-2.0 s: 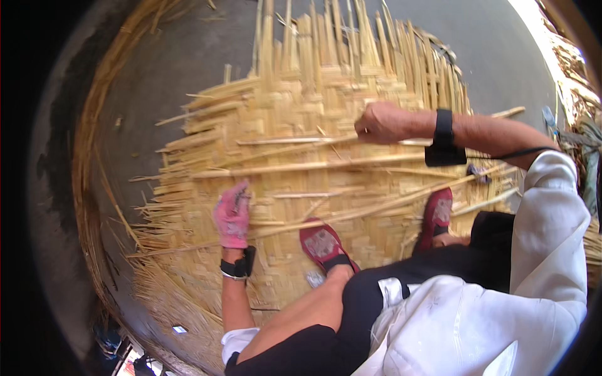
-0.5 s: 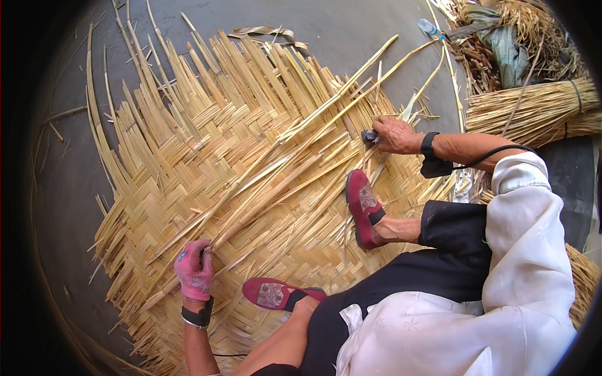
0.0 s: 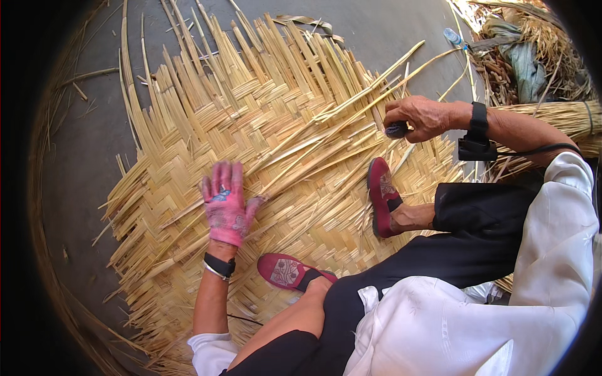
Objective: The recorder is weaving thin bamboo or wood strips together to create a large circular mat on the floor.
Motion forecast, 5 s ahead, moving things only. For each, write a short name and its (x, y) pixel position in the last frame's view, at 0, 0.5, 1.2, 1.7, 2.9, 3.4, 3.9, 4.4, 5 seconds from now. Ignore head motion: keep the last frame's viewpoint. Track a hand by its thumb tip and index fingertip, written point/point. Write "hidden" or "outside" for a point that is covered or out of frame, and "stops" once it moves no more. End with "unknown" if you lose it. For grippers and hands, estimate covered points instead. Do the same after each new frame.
cloth-wrapped knife: (397, 130) (379, 137) (292, 180) (295, 200) (285, 185) stops
long flat bamboo strip: hidden hidden hidden (313, 225) (247, 149) (240, 159) (190, 62) (229, 32) (244, 27)
bunch of long bamboo strips: (301, 164) (304, 172) (271, 206) stops
left hand: (258, 202)/(247, 171) (256, 208)/(254, 194) (255, 226)/(254, 217) (269, 278)/(263, 268) (236, 178)/(223, 171) (202, 164)/(204, 162) (183, 127)/(184, 125) (193, 84)/(180, 91) (189, 89)/(186, 83)
right hand: (410, 137)/(394, 126) (397, 147)/(372, 134) (290, 178)/(286, 172) (253, 211)/(253, 204) (260, 139)/(263, 139) (267, 152)/(281, 154) (249, 66)/(244, 76) (276, 51)/(265, 59) (286, 48)/(276, 54)

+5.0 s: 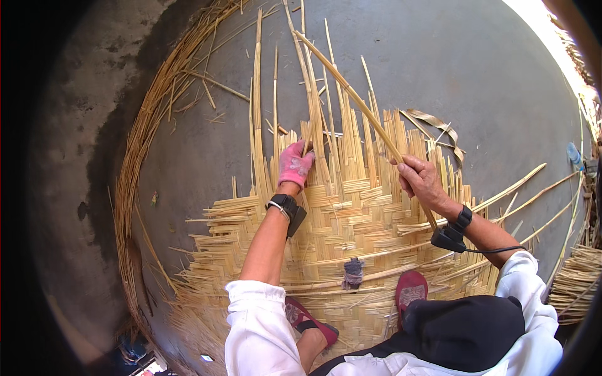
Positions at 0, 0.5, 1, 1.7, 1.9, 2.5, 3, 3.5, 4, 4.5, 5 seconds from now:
long flat bamboo strip: (372, 118) (372, 102) (382, 105) (403, 117) (365, 85) stops
left hand: (312, 152)/(311, 144) (315, 154)/(310, 146) (324, 160)/(316, 153) (317, 164)/(315, 158) (315, 162)/(314, 157) (299, 158)/(289, 142) (347, 156)/(342, 139) (354, 155)/(355, 150) (353, 152)/(351, 153) (352, 155)/(350, 155) (351, 138)/(352, 137)
right hand: (402, 164)/(392, 163) (401, 158)/(392, 156) (405, 156)/(397, 155) (417, 157)/(418, 155) (373, 144)/(374, 139) (348, 135)/(357, 133) (346, 138)/(346, 138) (345, 124)/(350, 124) (342, 117)/(348, 119) (341, 117)/(342, 116) (342, 112)/(339, 112)

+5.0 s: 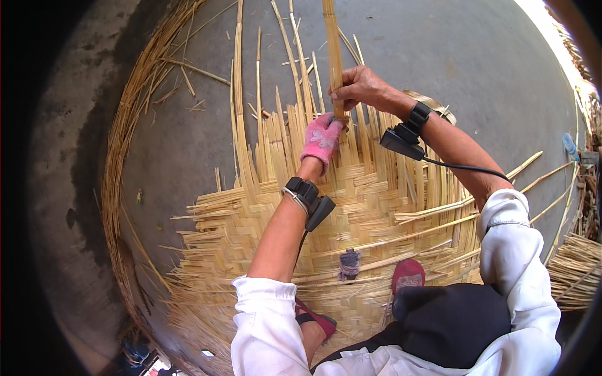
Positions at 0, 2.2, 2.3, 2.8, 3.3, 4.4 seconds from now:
wide flat bamboo strip: (334, 52) (324, 58) (268, 127) (283, 199) (260, 141) (334, 79)
left hand: (342, 122)/(344, 120) (343, 123)/(312, 105) (342, 148)/(332, 130) (292, 179)/(297, 173) (247, 167)/(242, 159) (308, 132)/(306, 127)
right hand: (333, 94)/(330, 94) (366, 128)/(369, 129) (381, 182)/(389, 178) (382, 228)/(385, 218) (335, 152)/(339, 152) (363, 126)/(357, 128)

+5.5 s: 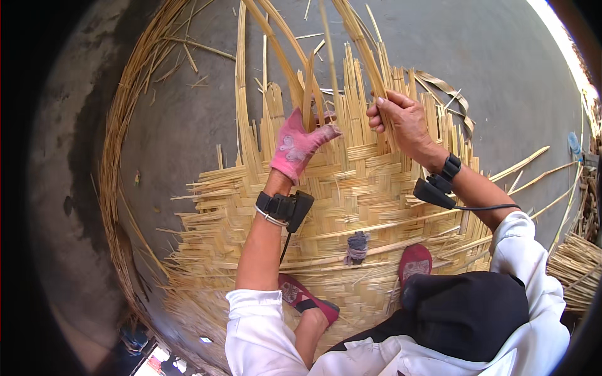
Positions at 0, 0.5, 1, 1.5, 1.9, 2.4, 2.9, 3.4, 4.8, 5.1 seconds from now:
wide flat bamboo strip: (368, 56) (368, 56) (278, 130) (281, 149) (293, 149) (297, 147) (292, 148) (288, 150) hidden hidden
tapered bamboo strip: (264, 70) (264, 70) (264, 70) (264, 70) (264, 70) (264, 70) (264, 70) (264, 70) (272, 114) (271, 120)
left hand: (327, 121)/(323, 109) (333, 124)/(328, 110) (277, 135)/(272, 122) (322, 163)/(312, 138) (341, 153)/(343, 128) (361, 140)/(353, 138) (356, 131)/(348, 133) (357, 159)/(357, 139) (283, 116)/(280, 117) (286, 121)/(278, 119)
right hand: (380, 98)/(373, 99) (374, 100)/(367, 101) (346, 134)/(350, 133) (352, 139)/(363, 134) (380, 124)/(391, 121) (379, 110)/(389, 112) (368, 119)/(372, 122) (376, 100)/(382, 86) (300, 128)/(311, 125) (299, 131)/(308, 127)

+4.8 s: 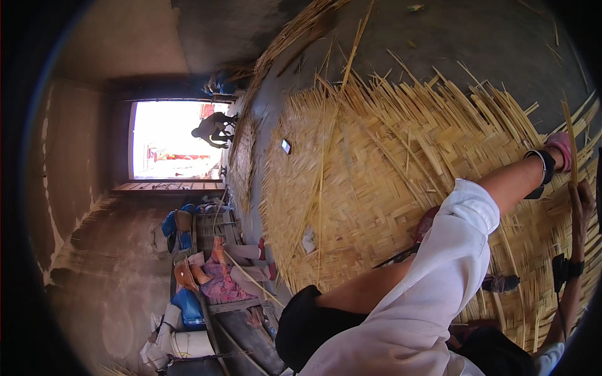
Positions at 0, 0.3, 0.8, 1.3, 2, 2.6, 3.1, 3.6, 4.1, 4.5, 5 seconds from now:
wide flat bamboo strip: hidden hidden hidden hidden (538, 154) (538, 154) (561, 189) (576, 208) (576, 208) hidden hidden
tapered bamboo strip: (572, 150) (568, 152) (584, 145) (588, 140) (590, 130) (594, 136) stops
left hand: (569, 158)/(565, 153) (566, 162)/(563, 152) (561, 165)/(564, 155) (563, 154)/(569, 148) (548, 142)/(554, 136) (537, 140)/(537, 124) (550, 220)/(570, 202) unknown
right hand: (573, 186)/(575, 195) (572, 187)/(574, 194) (577, 188)/(576, 197) (562, 178)/(565, 179) (566, 177)/(564, 173) (583, 222)/(587, 218) (566, 241)/(574, 239) unknown

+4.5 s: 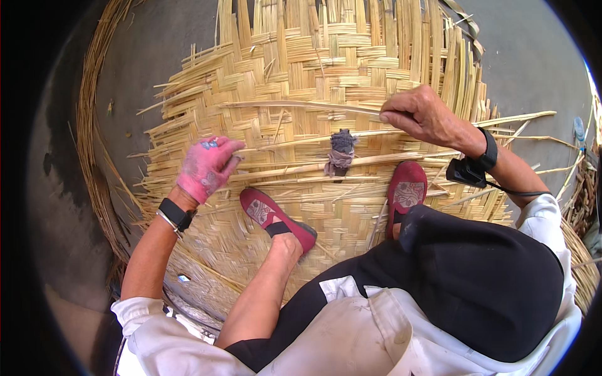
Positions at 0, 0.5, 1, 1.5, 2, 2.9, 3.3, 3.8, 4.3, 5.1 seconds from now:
long flat bamboo strip: (348, 107) (332, 110) (291, 112) (289, 112) (297, 110) (283, 101) stops
thin bamboo strip: outside outside outside outside outside outside outside outside outside (239, 22)
left hand: (238, 158)/(242, 146) (301, 206)/(298, 197) (288, 191)/(284, 185) (233, 198)/(227, 191) (215, 210)/(214, 199) (233, 17)/(234, 14) (228, 44)/(229, 37) (236, 45)/(235, 43) (233, 39)/(236, 38) (198, 24)/(199, 17)
right hand: (385, 118)/(389, 115) (405, 132)/(407, 129) (375, 145)/(377, 141) (375, 139)/(378, 134) (364, 137)/(364, 133) outside (202, 24)/(202, 24) (228, 43)/(233, 43) (236, 42)/(239, 45) outside

